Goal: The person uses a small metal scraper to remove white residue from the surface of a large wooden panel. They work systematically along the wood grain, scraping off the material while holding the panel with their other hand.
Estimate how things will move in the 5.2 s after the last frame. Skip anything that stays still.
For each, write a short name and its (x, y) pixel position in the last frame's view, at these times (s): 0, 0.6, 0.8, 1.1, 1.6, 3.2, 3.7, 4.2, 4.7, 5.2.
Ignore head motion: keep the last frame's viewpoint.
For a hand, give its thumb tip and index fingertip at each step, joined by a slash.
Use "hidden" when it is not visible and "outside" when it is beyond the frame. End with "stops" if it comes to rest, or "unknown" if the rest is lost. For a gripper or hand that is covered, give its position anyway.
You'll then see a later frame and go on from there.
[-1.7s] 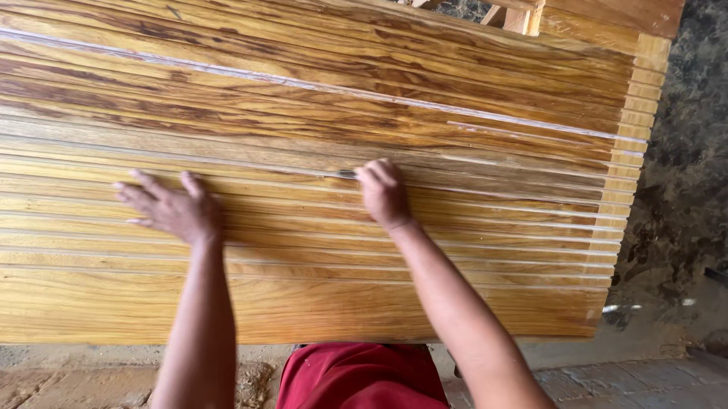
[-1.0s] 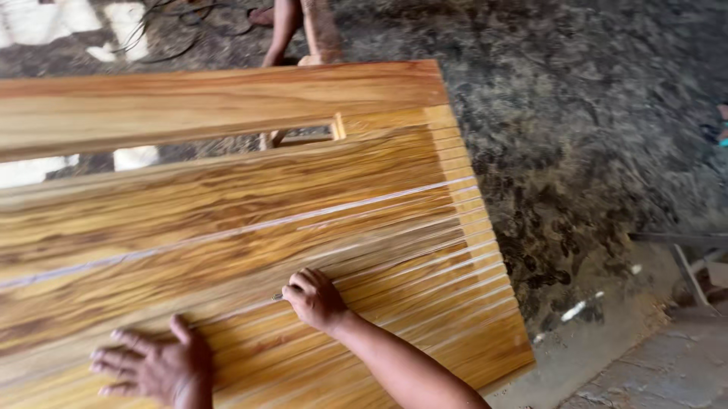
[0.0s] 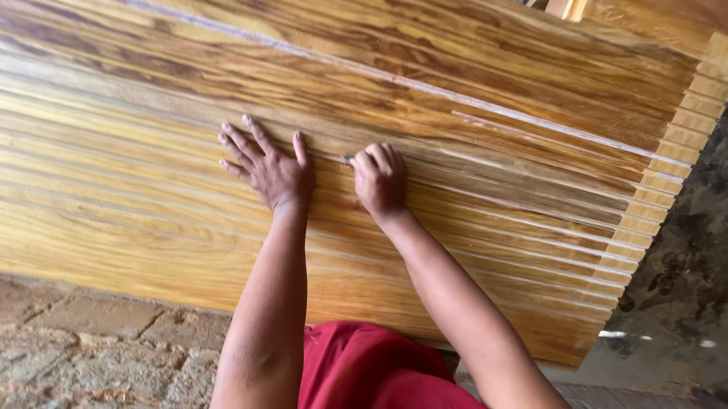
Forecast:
small gray scraper: (347, 160) (398, 174) (501, 198) (432, 186) (450, 185) (515, 210) (504, 204) (484, 197) (493, 196) (489, 202)
right hand: (364, 164)/(370, 170) (420, 180)/(423, 184) (501, 198)/(506, 204) (447, 192)/(452, 197) (463, 192)/(467, 198) (525, 213)/(523, 214) (516, 213)/(508, 197) (503, 205)/(487, 192) (505, 204)/(499, 190) (503, 209)/(494, 198)

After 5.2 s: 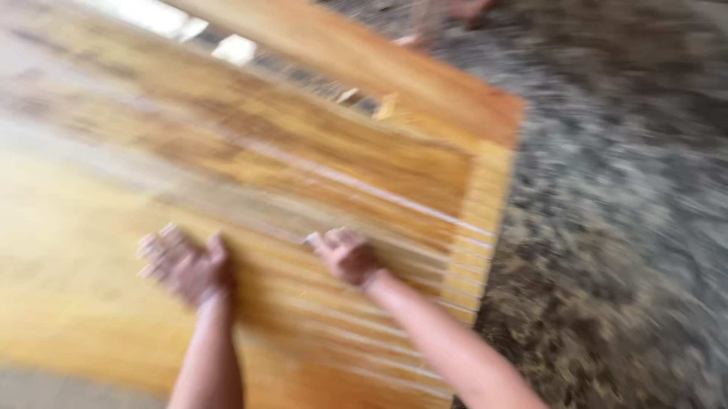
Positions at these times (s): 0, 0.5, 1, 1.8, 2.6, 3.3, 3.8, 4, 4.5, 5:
small gray scraper: (307, 242) (310, 245) (315, 250) (303, 243) (300, 245) (260, 227) (276, 239) (279, 236) (268, 229) (291, 241)
right hand: (321, 249)/(311, 238) (326, 250)/(310, 242) (324, 250)/(309, 241) (314, 243)/(306, 238) (301, 242)/(300, 238) (275, 233)/(270, 229) (284, 238)/(279, 235) (288, 236)/(284, 234) (288, 238)/(283, 232) (306, 244)/(301, 240)

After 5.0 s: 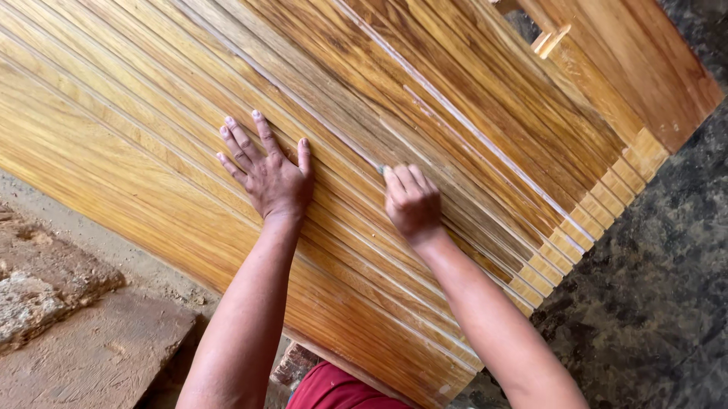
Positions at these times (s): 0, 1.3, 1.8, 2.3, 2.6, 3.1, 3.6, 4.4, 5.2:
small gray scraper: (382, 169) (384, 170) (377, 164) (402, 184) (362, 151) (355, 147) (410, 190) (501, 258) (453, 220)
left hand: (306, 139)/(254, 114) (305, 137)/(253, 111) (307, 133)/(253, 106) (306, 137)/(254, 111) (305, 138)/(252, 112) (308, 136)/(255, 109) (311, 140)/(259, 113) (316, 146)/(264, 118) (357, 221)/(316, 203)
right hand: (398, 179)/(393, 173) (393, 176)/(390, 172) (388, 167)/(384, 162) (405, 185)/(402, 180) (380, 170)/(375, 160) (375, 159)/(371, 155) (427, 200)/(422, 197) (504, 252)/(501, 249) (463, 224)/(467, 227)

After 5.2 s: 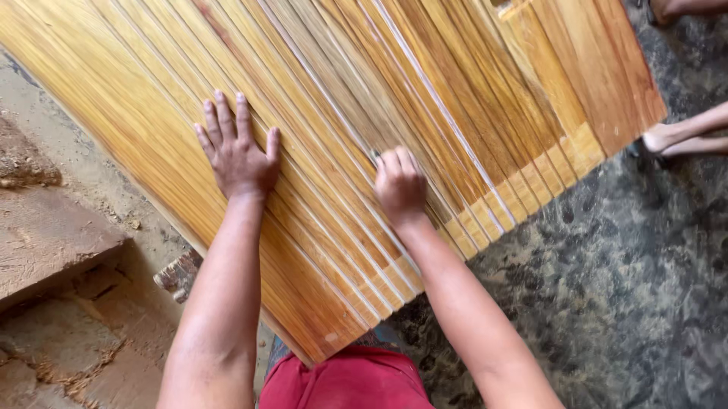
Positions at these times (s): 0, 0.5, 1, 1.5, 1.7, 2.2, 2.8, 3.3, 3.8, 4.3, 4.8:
small gray scraper: (375, 157) (348, 121) (340, 109) (364, 141) (388, 181) (440, 235) (445, 254) (463, 268) (508, 359) (480, 265) (473, 256)
left hand: (275, 127)/(237, 95) (274, 130)/(236, 96) (278, 132)/(240, 98) (278, 131)/(240, 96) (279, 131)/(241, 98) (283, 127)/(245, 95) (283, 133)/(245, 101) (291, 134)/(255, 94) (426, 221)/(416, 180) (419, 250)/(412, 210) (423, 242)/(405, 211)
right hand: (384, 165)/(387, 168) (364, 133)/(362, 133) (352, 118)/(352, 118) (373, 155)/(374, 156) (389, 178)/(388, 179) (441, 238)/(440, 240) (446, 252)/(446, 251) (468, 274)/(469, 278) (520, 353)/(517, 356) (479, 263)/(482, 254) (475, 262)/(474, 253)

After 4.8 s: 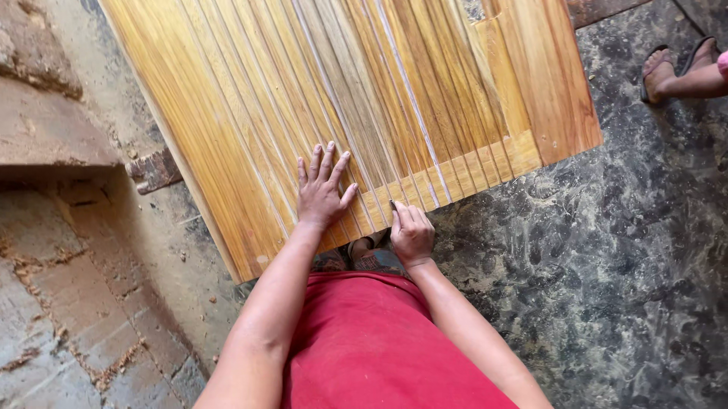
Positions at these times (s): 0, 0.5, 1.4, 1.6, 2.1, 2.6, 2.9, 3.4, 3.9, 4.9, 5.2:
small gray scraper: (394, 206) (390, 201) (370, 155) (357, 109) (350, 95) (340, 70) (338, 61) (333, 57) (333, 49) (327, 42) (328, 41)
left hand: (357, 187)/(346, 154) (356, 185)/(347, 151) (335, 120)/(313, 86) stops
right hand: (394, 211)/(395, 203) (391, 199)/(389, 191) (373, 152)/(371, 146) (361, 118)/(357, 111) (352, 96)/(351, 94) (342, 71)/(338, 68) (341, 65)/(339, 62) (335, 53)/(332, 49) (336, 54)/(334, 51) (327, 38)/(325, 37) (330, 40)/(327, 39)

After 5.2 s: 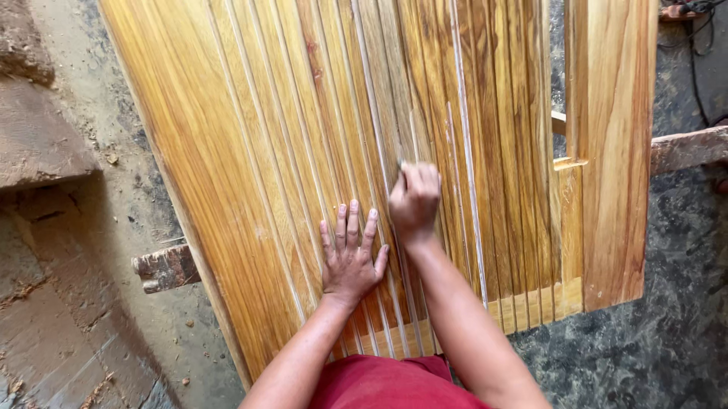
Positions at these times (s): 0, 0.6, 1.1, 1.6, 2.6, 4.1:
small gray scraper: (403, 165) (398, 146) (403, 168) (397, 152) (393, 183) (428, 309)
right hand: (405, 164)/(402, 162) (401, 143)/(396, 141) (404, 163)/(402, 158) (402, 159)/(399, 157) (396, 171)/(394, 164) (428, 307)/(428, 306)

